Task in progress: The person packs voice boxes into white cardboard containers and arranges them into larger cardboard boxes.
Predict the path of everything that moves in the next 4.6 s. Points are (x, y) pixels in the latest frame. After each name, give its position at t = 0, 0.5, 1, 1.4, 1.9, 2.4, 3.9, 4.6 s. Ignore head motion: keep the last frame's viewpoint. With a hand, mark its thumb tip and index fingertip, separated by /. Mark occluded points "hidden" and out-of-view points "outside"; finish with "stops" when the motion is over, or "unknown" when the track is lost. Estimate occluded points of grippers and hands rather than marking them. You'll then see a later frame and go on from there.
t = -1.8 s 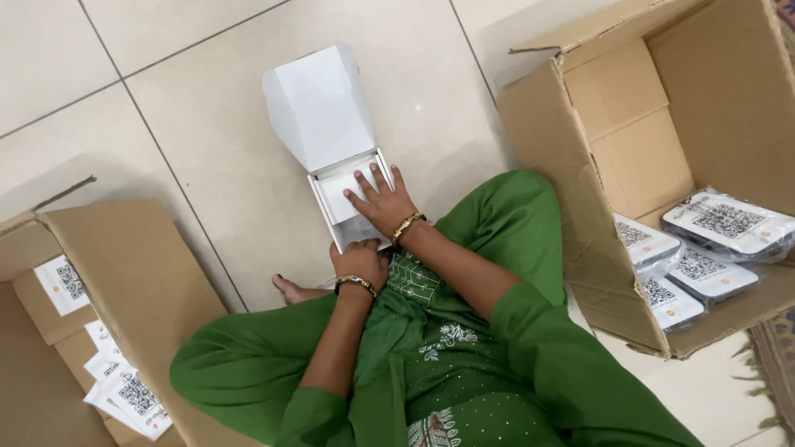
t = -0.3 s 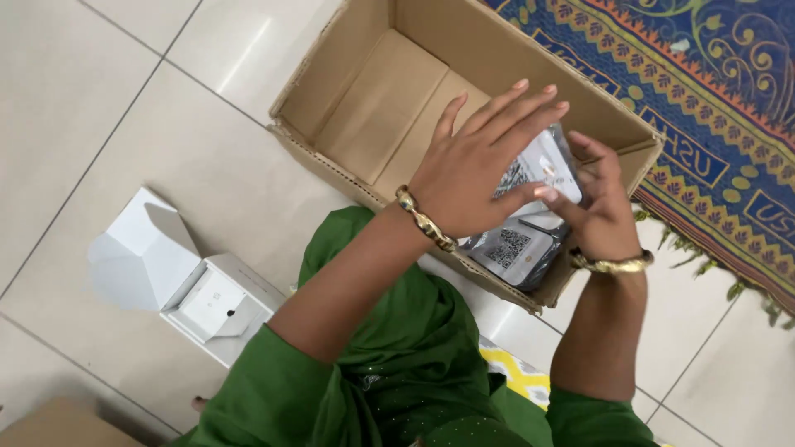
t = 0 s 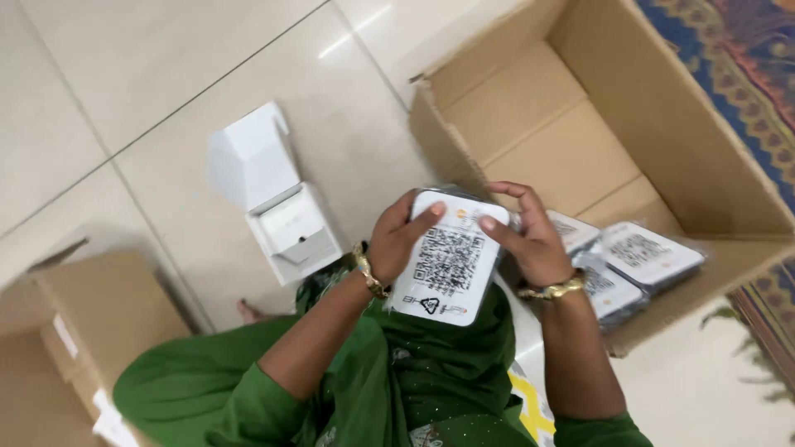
white JioVoiceBox carton: (293, 233) (293, 233) (293, 233) (293, 233) (293, 233) (293, 233) (293, 233) (287, 217)
plastic-wrapped voice box device: (447, 257) (348, 195) (343, 190) (348, 185) (360, 182) (360, 182) hidden hidden
white QR code card: (105, 400) (105, 400) (105, 400) (105, 400) (102, 367) (120, 360) (313, 212) (317, 216)
white QR code card: hidden hidden hidden hidden hidden (193, 352) (160, 368) (160, 368)
left hand: (438, 207)/(445, 201) (331, 191)/(316, 186) (336, 222)/(316, 196) (335, 223)/(317, 196) (129, 355)/(126, 359) (213, 339)/(198, 347) (342, 245)/(315, 211) (346, 245)/(323, 214)
right hand: (482, 224)/(486, 189) (346, 180)/(348, 175) (337, 209)/(335, 179) (339, 211)/(333, 179) (79, 338)/(76, 322) (132, 338)/(159, 330) (354, 201)/(352, 180) (345, 163)/(341, 137)

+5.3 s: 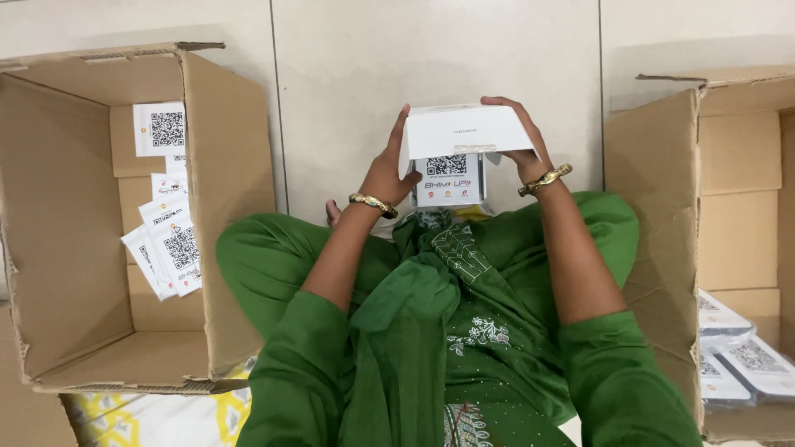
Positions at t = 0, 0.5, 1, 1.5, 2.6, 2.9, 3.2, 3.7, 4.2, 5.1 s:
white JioVoiceBox carton: (452, 155) (450, 160) (442, 138) (437, 134) (439, 117) (436, 124) (448, 27) hidden hidden hidden
left hand: (419, 176)/(401, 106) (375, 178)/(416, 145) (427, 166)/(402, 130) (421, 188)/(413, 181) (417, 156)/(425, 133) (401, 171)/(427, 153) (413, 78)/(437, 62) (424, 166)/(410, 140) (412, 392)/(408, 366) outside
right hand: (500, 134)/(489, 100) (483, 191)/(478, 145) (539, 147)/(543, 114) (458, 197)/(462, 171) (465, 157)/(447, 129) (450, 168)/(426, 164) (463, 86)/(441, 70) (477, 148)/(473, 126) (384, 296)/(373, 275) outside

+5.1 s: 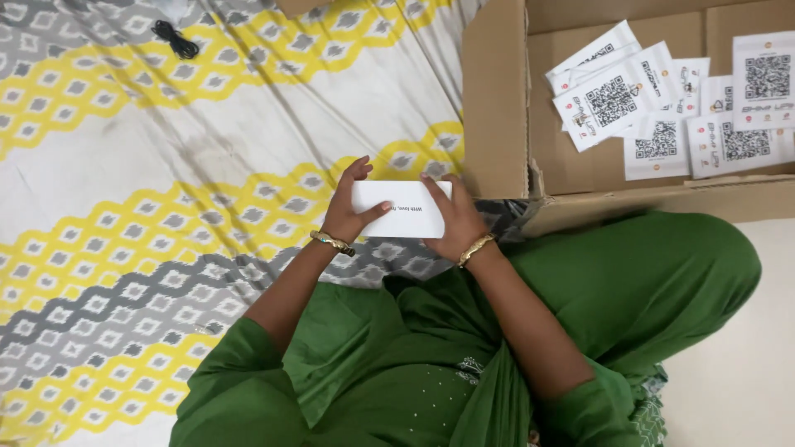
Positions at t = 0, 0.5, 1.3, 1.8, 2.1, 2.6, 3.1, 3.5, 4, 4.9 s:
white JioVoiceBox carton: (401, 209) (768, 229) (727, 391) (706, 375) (774, 407) (791, 422) (754, 399) (731, 389) (772, 400) (723, 391)
left hand: (388, 209)/(365, 161) (628, 280)/(639, 190) (691, 380)/(685, 332) (596, 326)/(580, 322) (655, 412)/(658, 403) (677, 389)/(702, 393) (689, 400)/(689, 395) (690, 404)/(693, 398) (726, 425)/(723, 418) outside
right hand: (423, 240)/(424, 175) (738, 328)/(755, 270) (697, 421)/(653, 390) (709, 446)/(690, 435) outside outside (738, 404)/(773, 404) (709, 382)/(741, 371) outside outside

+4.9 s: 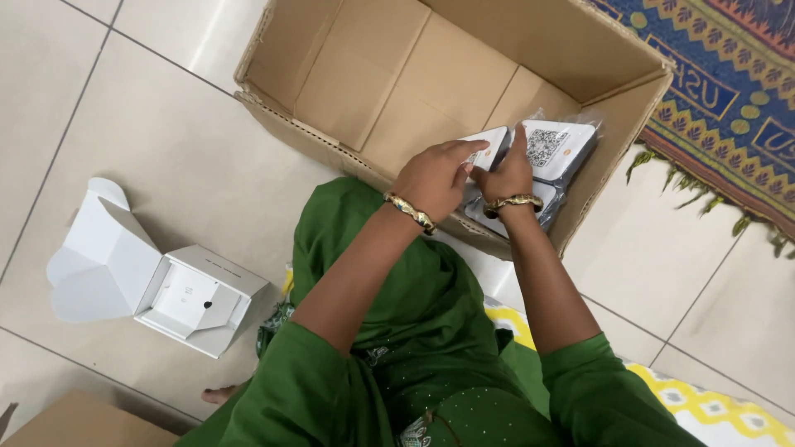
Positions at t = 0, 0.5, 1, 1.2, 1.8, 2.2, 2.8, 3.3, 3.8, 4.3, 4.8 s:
white JioVoiceBox carton: (199, 302) (199, 302) (199, 302) (199, 302) (199, 302) (199, 302) (199, 302) (199, 302) (199, 302) (199, 302) (221, 320)
plastic-wrapped voice box device: (487, 151) (377, 276) (260, 324) (254, 304) (224, 313) (236, 300) (226, 307) (226, 307) (226, 307) hidden hidden
white QR code card: outside outside outside outside outside outside outside outside outside (210, 333) (194, 351)
left hand: (465, 165)/(484, 146) (347, 254)/(347, 191) (231, 324)/(263, 318) (230, 311)/(246, 301) (253, 327)/(218, 315) (267, 314)/(235, 300) outside outside outside (262, 339)/(212, 326) (261, 341)/(207, 326)
right hand: (472, 168)/(525, 122) (422, 228)/(405, 106) (257, 310)/(258, 298) (253, 284)/(253, 276) (246, 322)/(226, 294) (254, 315)/(232, 289) outside outside (149, 431)/(120, 415) (253, 317)/(243, 299) (134, 192)/(182, 192)

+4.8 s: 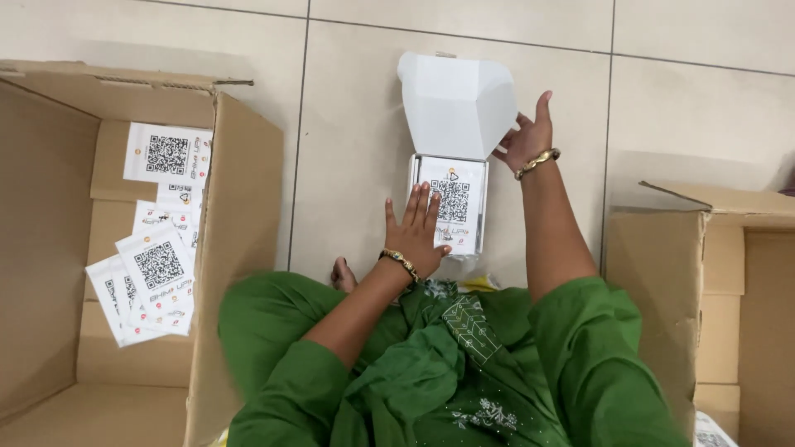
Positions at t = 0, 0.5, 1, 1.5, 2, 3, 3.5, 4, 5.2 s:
white JioVoiceBox carton: (448, 202) (446, 193) (452, 195) (446, 190) (451, 198) (439, 186) (435, 188) (445, 181) hidden
white QR code card: (448, 202) (449, 198) (454, 205) (445, 232) (445, 232) hidden hidden hidden hidden
left hand: (449, 247)/(433, 192) (448, 244)/(432, 189) (450, 245)/(435, 192) (405, 176)/(374, 136) (419, 207)/(416, 141) (421, 251)/(411, 231) (417, 253)/(394, 227) (400, 217)/(423, 185) (397, 163)/(391, 137)
right hand: (552, 91)/(511, 112) (546, 68)/(517, 95) (511, 127)/(505, 107) (490, 153)/(484, 139) (481, 172)/(481, 151) (462, 248)/(471, 220) (455, 258)/(459, 229) (449, 252)/(453, 195) (464, 166)/(458, 152)

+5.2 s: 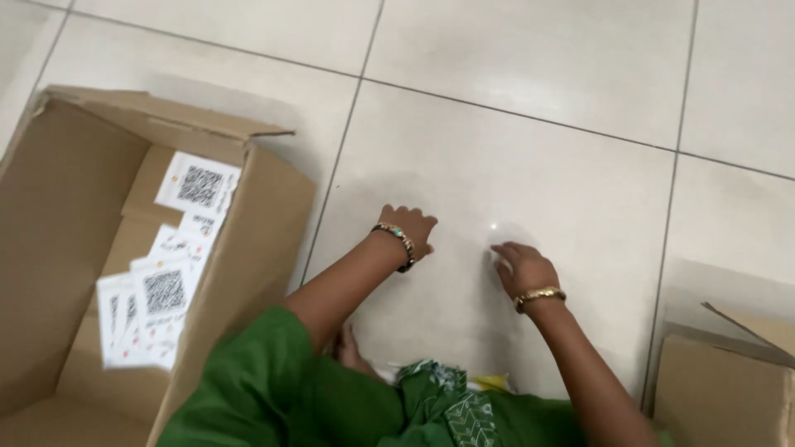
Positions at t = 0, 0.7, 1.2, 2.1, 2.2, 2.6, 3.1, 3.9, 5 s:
white JioVoiceBox carton: hidden outside outside outside (402, 330) (493, 288) (492, 282) (495, 265) (583, 351)
left hand: (432, 251)/(430, 224) outside outside outside/(166, 345) (369, 382)/(352, 292) (467, 302)/(458, 299) (458, 332)/(459, 325) (484, 327)/(483, 304) outside
right hand: (499, 264)/(495, 248) outside outside outside/(342, 388) (467, 417)/(458, 328) (518, 327)/(502, 328) (533, 340)/(524, 335) (573, 199)/(605, 176) outside

